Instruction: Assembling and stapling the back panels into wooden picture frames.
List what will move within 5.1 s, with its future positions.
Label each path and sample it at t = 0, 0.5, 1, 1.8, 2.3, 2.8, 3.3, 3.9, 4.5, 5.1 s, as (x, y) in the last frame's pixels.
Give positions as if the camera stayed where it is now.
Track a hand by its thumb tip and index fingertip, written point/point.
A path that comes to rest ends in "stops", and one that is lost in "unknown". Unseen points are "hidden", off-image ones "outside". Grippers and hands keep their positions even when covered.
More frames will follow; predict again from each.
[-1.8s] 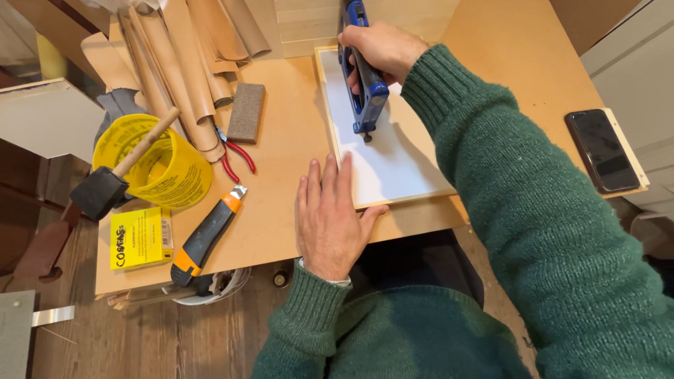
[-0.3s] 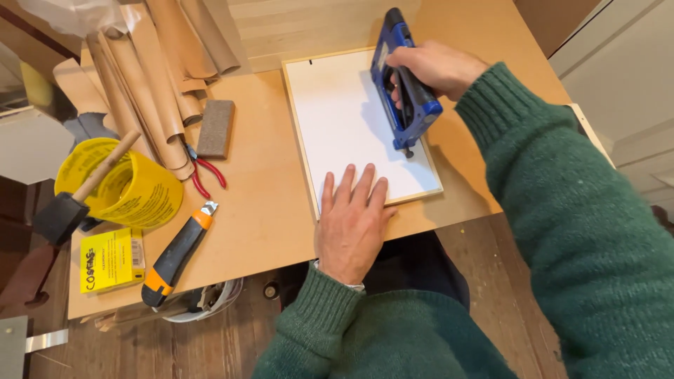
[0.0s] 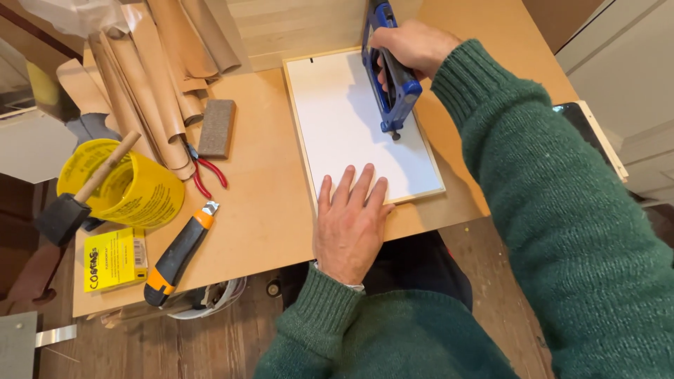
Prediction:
blue staple gun: (390, 67) (389, 66) (390, 71) (431, 68) (497, 79) (497, 73) stops
wooden picture frame with white back panel: (360, 128) (360, 128) (360, 128) (360, 128) (360, 128) (360, 128) (359, 169) (345, 174) (339, 168) (355, 153)
left hand: (391, 206)/(380, 178) (390, 204)/(380, 177) (391, 205)/(381, 178) (389, 204)/(380, 176) (391, 203)/(381, 176) (332, 169)/(287, 142) (338, 228)/(284, 171) (274, 226)/(240, 172) (333, 247)/(307, 238) (356, 257)/(309, 181)
right hand: (377, 40)/(379, 64) (376, 41)/(379, 64) (375, 39)/(381, 62) (429, 35)/(432, 50) (496, 55)/(495, 80) (440, 147)/(446, 129) (419, 199)/(433, 190) (420, 128)/(432, 113) (405, 116)/(408, 90) (429, 224)/(432, 176)

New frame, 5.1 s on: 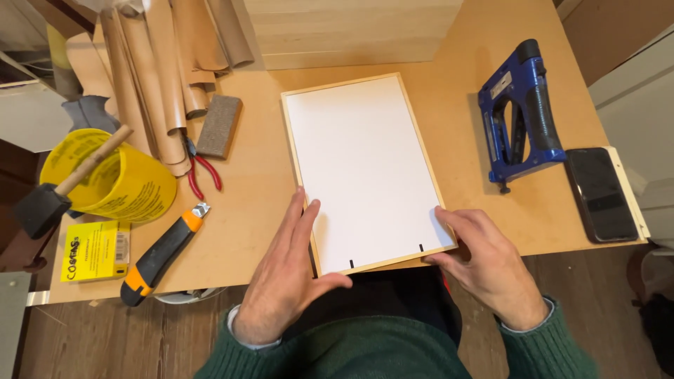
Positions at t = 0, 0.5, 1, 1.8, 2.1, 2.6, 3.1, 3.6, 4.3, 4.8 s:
blue staple gun: (519, 116) (519, 116) (519, 116) (510, 132) (506, 123) (343, 123) (323, 103) (323, 105) stops
wooden picture frame with white back panel: (363, 171) (369, 147) (367, 147) (367, 136) (368, 135) (365, 142) stops
left hand: (349, 284)/(311, 199) (341, 245)/(309, 190) (339, 240)/(313, 195) (332, 234)/(336, 221) (336, 235)/(334, 212) (340, 238)/(295, 193) stops
right hand: (430, 258)/(440, 208) (422, 238)/(441, 191) (584, 161)/(593, 150) (528, 91)/(514, 100) (516, 90)/(500, 108) (348, 106)/(348, 122) (327, 69)/(331, 85) stops

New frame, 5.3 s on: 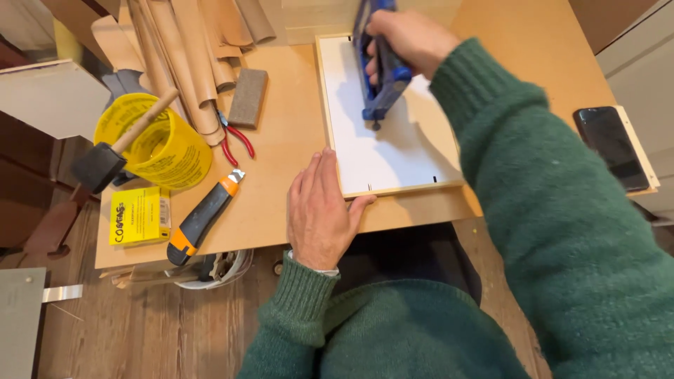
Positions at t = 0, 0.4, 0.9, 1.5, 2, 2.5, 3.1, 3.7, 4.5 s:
blue staple gun: (379, 58) (448, 58) (424, 54) (424, 55) (425, 58) (427, 58) (555, 64) (562, 50) (562, 50)
wooden picture frame with white back panel: (388, 112) (388, 112) (388, 112) (388, 112) (388, 112) (388, 112) (388, 112) (390, 110) (395, 132)
left hand: (372, 197)/(329, 152) (410, 202)/(393, 162) (408, 192)/(400, 162) (408, 190)/(400, 161) (409, 190)/(401, 160) (406, 192)/(400, 164) (407, 191)/(401, 162) (384, 196)/(342, 149) (354, 220)/(339, 162)
right hand: (373, 27)/(372, 51) (445, 24)/(441, 52) (416, 24)/(415, 46) (416, 25)/(416, 46) (417, 26)/(417, 48) (418, 28)/(418, 51) (564, 35)/(555, 59) (434, 44)/(438, 31) (450, 59)/(447, 35)

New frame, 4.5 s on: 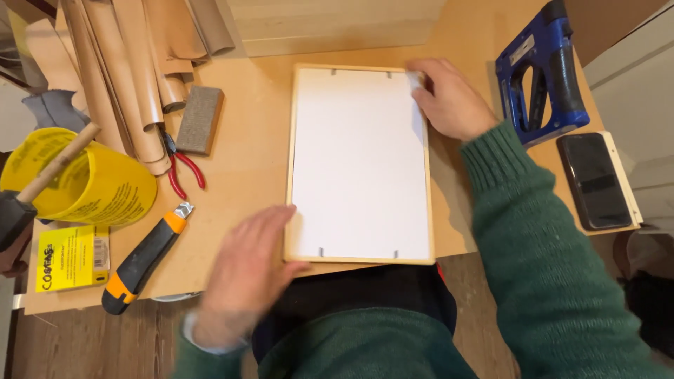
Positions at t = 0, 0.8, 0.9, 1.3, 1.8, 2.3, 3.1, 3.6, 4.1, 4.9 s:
blue staple gun: (539, 76) (539, 76) (539, 76) (539, 76) (539, 76) (539, 76) (504, 82) (315, 88) (292, 85) (293, 88)
wooden picture frame with white back panel: (359, 162) (344, 126) (343, 118) (342, 109) stops
left hand: (307, 266)/(289, 206) (277, 203)/(243, 158) (276, 194)/(242, 150) (277, 184)/(240, 142) (278, 181)/(245, 138) (275, 176)/(242, 141) (280, 181)/(234, 139) (277, 181)/(230, 141) stops
right hand: (416, 86)/(414, 59) (424, 188)/(439, 143) (421, 180)/(437, 135) (422, 169)/(435, 127) (425, 163)/(436, 124) (422, 162)/(435, 124) (510, 56)/(494, 76) (300, 65)/(302, 83) (273, 59)/(280, 78) (273, 58)/(281, 79)

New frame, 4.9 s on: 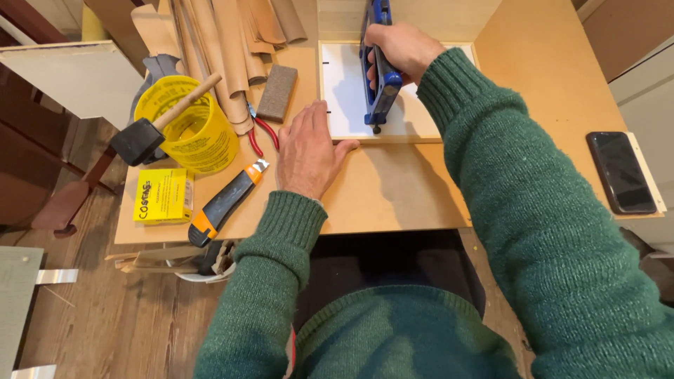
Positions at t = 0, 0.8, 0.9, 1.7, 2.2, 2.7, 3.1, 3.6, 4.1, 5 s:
blue staple gun: (379, 65) (378, 68) (379, 67) (379, 67) (462, 64) (471, 69) (469, 70) (465, 76) (528, 79) (570, 73)
left hand: (357, 142)/(321, 103) (358, 142)/(320, 103) (358, 142)/(321, 102) (358, 141)/(321, 101) (367, 147)/(331, 102) (433, 142)/(416, 104) (434, 140)/(419, 106) (437, 139)/(418, 105) (429, 138)/(412, 106) (427, 126)/(404, 96)
right hand: (369, 38)/(371, 57) (369, 39)/(370, 57) (369, 38)/(370, 56) (367, 37)/(370, 53) (462, 30)/(450, 51) (468, 45)/(461, 65) (462, 41)/(458, 61) (458, 41)/(457, 60) (529, 45)/(513, 73) (576, 48)/(591, 60)

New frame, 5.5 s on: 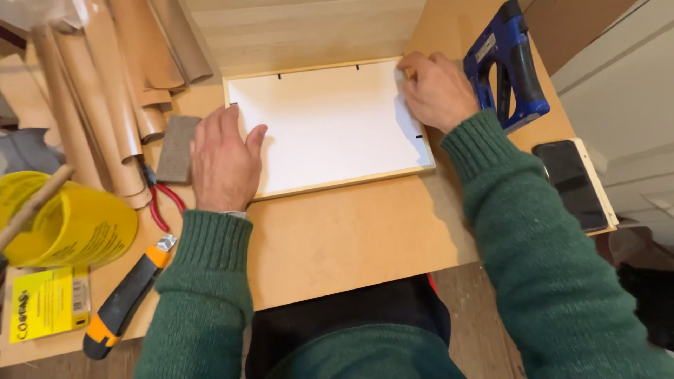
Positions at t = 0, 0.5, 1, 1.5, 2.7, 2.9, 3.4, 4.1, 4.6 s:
wooden picture frame with white back panel: (324, 126) (325, 130) (343, 196) (340, 207) (342, 197) (328, 166) (323, 137) (321, 128) (320, 130)
left hand: (263, 129)/(233, 108) (261, 134)/(234, 117) (288, 232)/(243, 198) (280, 266)/(243, 187) (308, 314)/(261, 248) (253, 258)/(217, 210) (253, 214)/(222, 178) (254, 204)/(227, 170) (352, 251)/(321, 207)
right hand: (409, 82)/(403, 67) (406, 87)/(410, 62) (421, 150)/(431, 122) (412, 174)/(417, 150) (435, 228)/(465, 171) (419, 216)/(432, 172) (411, 187)/(427, 148) (409, 177)/(426, 136) (413, 180)/(436, 142)

